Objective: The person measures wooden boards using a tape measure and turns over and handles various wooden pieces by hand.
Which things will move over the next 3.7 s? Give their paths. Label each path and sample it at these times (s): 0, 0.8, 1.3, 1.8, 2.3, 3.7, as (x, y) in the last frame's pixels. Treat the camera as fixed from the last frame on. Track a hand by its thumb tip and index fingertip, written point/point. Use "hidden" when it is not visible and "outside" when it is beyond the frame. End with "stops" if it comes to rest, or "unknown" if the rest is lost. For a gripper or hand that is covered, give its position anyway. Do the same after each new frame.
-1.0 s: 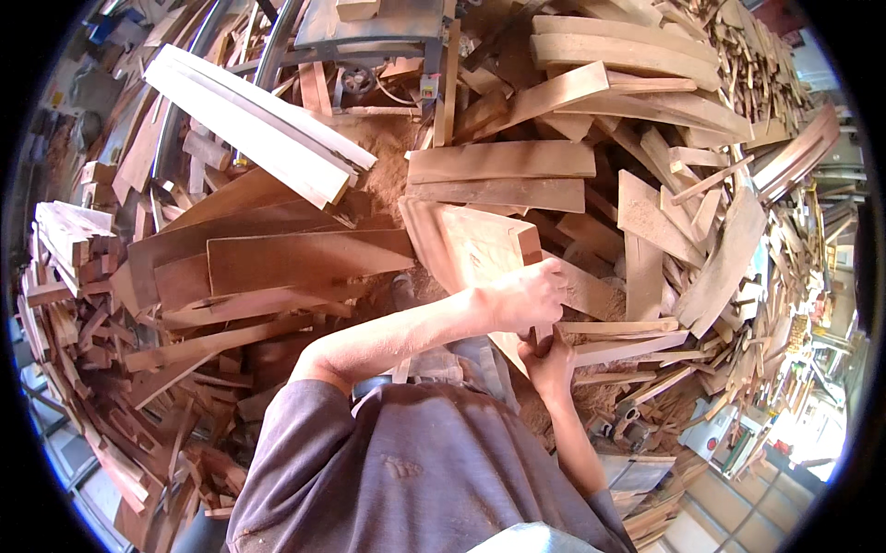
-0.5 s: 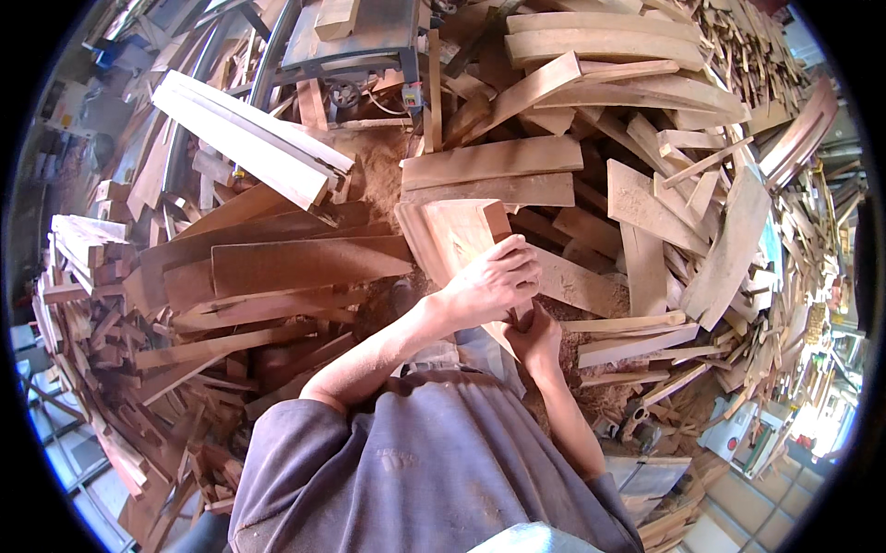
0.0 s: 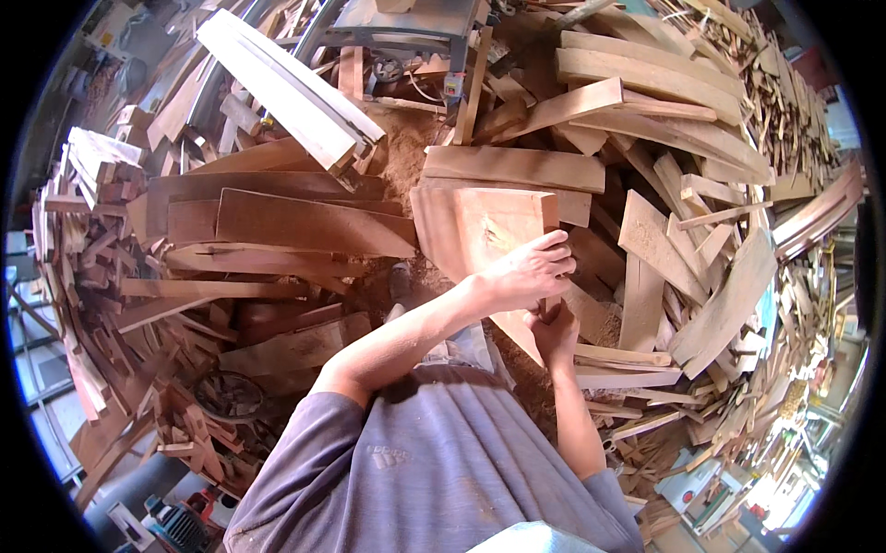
wide wooden board with a knot: (491, 242) (480, 248) (484, 249) (482, 248) (473, 279) (475, 292)
left hand: (542, 290)/(554, 281) (544, 301)/(551, 296) (538, 302)/(550, 295) (531, 308)/(547, 299) (481, 335)/(501, 325) (468, 265)/(469, 260)
right hand: (529, 307)/(543, 307) (532, 321)/(550, 323) (529, 321)/(548, 318) (522, 322)/(536, 319) (475, 348)/(497, 324) (469, 370)/(480, 338)

